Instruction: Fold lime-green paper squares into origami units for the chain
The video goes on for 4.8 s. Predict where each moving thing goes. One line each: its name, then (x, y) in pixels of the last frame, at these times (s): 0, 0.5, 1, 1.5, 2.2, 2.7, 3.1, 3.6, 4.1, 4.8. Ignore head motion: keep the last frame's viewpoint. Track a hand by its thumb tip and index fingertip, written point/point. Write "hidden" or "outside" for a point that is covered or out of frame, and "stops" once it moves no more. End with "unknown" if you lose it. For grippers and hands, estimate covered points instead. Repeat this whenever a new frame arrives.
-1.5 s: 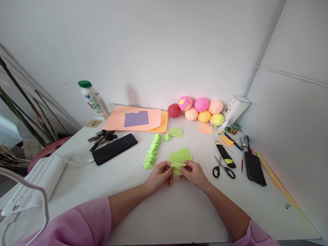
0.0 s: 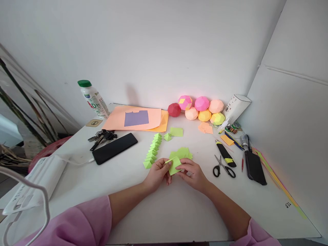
lime-green paper square: (175, 165) (176, 166) (176, 167) (176, 167) (176, 163) (176, 164) (175, 165) (175, 166) (176, 167) (183, 161)
left hand: (172, 161)/(172, 166) (175, 165)/(176, 170) (178, 170)/(177, 172) (178, 170)/(176, 173) (177, 169)/(176, 173) (177, 168)/(177, 172) (179, 170)/(176, 173) (178, 169)/(175, 173) (179, 170)/(176, 173) (176, 166)/(172, 171)
right hand: (179, 173)/(176, 171) (178, 171)/(179, 172) (180, 168)/(181, 170) (180, 168)/(181, 169) (182, 165)/(182, 159) (181, 165)/(182, 173) (181, 165)/(183, 173) (180, 168)/(180, 172) (184, 172)/(185, 172) (186, 165)/(188, 168)

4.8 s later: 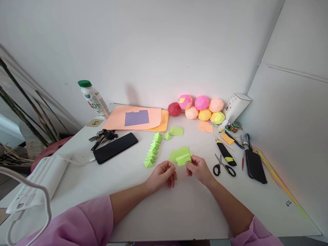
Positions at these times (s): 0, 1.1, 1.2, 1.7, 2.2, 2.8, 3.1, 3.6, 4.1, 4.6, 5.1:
lime-green paper square: (183, 160) (181, 163) (181, 164) (179, 168) (178, 170) (177, 169) (177, 169) (175, 169) (175, 171) (174, 173) (178, 171)
left hand: (176, 165)/(173, 170) (176, 165)/(177, 164) (177, 167)/(180, 167) (179, 172)/(176, 171) (176, 170)/(174, 165) (175, 173)/(181, 162) (177, 173)/(182, 164) (177, 172)/(182, 166) (178, 171)/(181, 173) (179, 173)/(177, 177) (178, 170)/(177, 167)
right hand: (186, 164)/(189, 167) (183, 165)/(181, 163) (183, 165)/(181, 163) (179, 169)/(177, 166) (179, 171)/(186, 174) (179, 171)/(188, 173) (180, 170)/(183, 171) (181, 168)/(181, 167) (180, 168)/(182, 170) (179, 172)/(177, 172) (180, 169)/(176, 164)

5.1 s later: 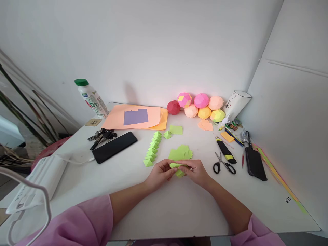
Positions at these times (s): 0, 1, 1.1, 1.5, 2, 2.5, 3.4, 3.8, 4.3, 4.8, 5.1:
left hand: (178, 168)/(177, 166) (170, 160)/(170, 165) (172, 163)/(173, 165) (176, 167)/(175, 170) (174, 164)/(174, 168) (174, 164)/(173, 168) (174, 164)/(171, 169) (177, 171)/(173, 174) (175, 167)/(171, 171) (170, 161)/(169, 166) (176, 167)/(173, 170)
right hand: (179, 167)/(176, 162) (181, 166)/(177, 167) (181, 167)/(177, 167) (181, 166)/(178, 169) (181, 166)/(178, 169) (180, 166)/(180, 168) (184, 161)/(180, 166) (180, 172)/(180, 174) (180, 170)/(181, 175) (184, 166)/(185, 170) (180, 168)/(180, 172)

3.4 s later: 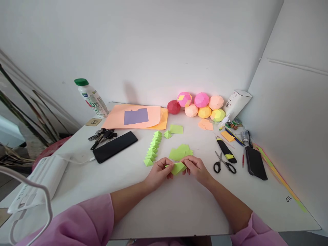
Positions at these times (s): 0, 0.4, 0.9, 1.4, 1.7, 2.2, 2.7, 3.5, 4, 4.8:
lime-green paper square: (178, 168) (176, 175) (175, 173) (179, 168) (178, 170) (177, 167) (177, 164) (177, 168) (177, 170) (176, 166)
left hand: (174, 164)/(171, 169) (177, 170)/(174, 174) (175, 166)/(172, 170) (171, 160)/(169, 165) (176, 166)/(173, 169) (170, 159)/(172, 167) (174, 162)/(172, 160) (174, 164)/(169, 161) (175, 166)/(172, 161) (175, 169)/(176, 159)
right hand: (184, 161)/(181, 166) (180, 171)/(180, 173) (180, 170)/(182, 175) (184, 166)/(185, 170) (181, 168)/(181, 172) (182, 163)/(181, 163) (182, 164)/(184, 165) (181, 168)/(179, 160) (179, 170)/(178, 163) (179, 169)/(183, 170)

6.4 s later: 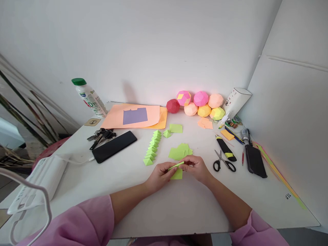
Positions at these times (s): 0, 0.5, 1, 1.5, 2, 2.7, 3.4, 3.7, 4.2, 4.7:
left hand: (177, 168)/(182, 168) (177, 168)/(181, 171) (177, 169)/(182, 171) (178, 169)/(181, 172) (177, 167)/(178, 168) (176, 166)/(176, 171) (175, 165)/(176, 174) (172, 164)/(177, 169) (176, 167)/(174, 171) (174, 169)/(172, 171)

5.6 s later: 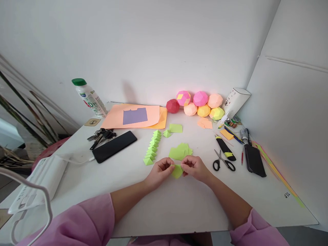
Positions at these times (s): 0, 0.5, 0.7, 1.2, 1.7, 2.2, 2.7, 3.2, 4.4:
lime-green paper square: (177, 171) (176, 170) (176, 167) (177, 163) (178, 166) (175, 162) (176, 162) stops
left hand: (175, 165)/(173, 168) (173, 162)/(172, 167) (172, 160)/(172, 163) (170, 159)/(174, 163) (174, 164)/(174, 159) (174, 165)/(174, 156) (174, 161)/(169, 164) (176, 171)/(179, 166) (176, 166)/(179, 162)
right hand: (181, 167)/(182, 169) (182, 163)/(183, 166) (182, 161)/(183, 163) (180, 163)/(182, 164) (181, 160)/(184, 167) (178, 166)/(180, 167) (179, 164)/(180, 164) (178, 168)/(184, 169) (181, 163)/(184, 159)

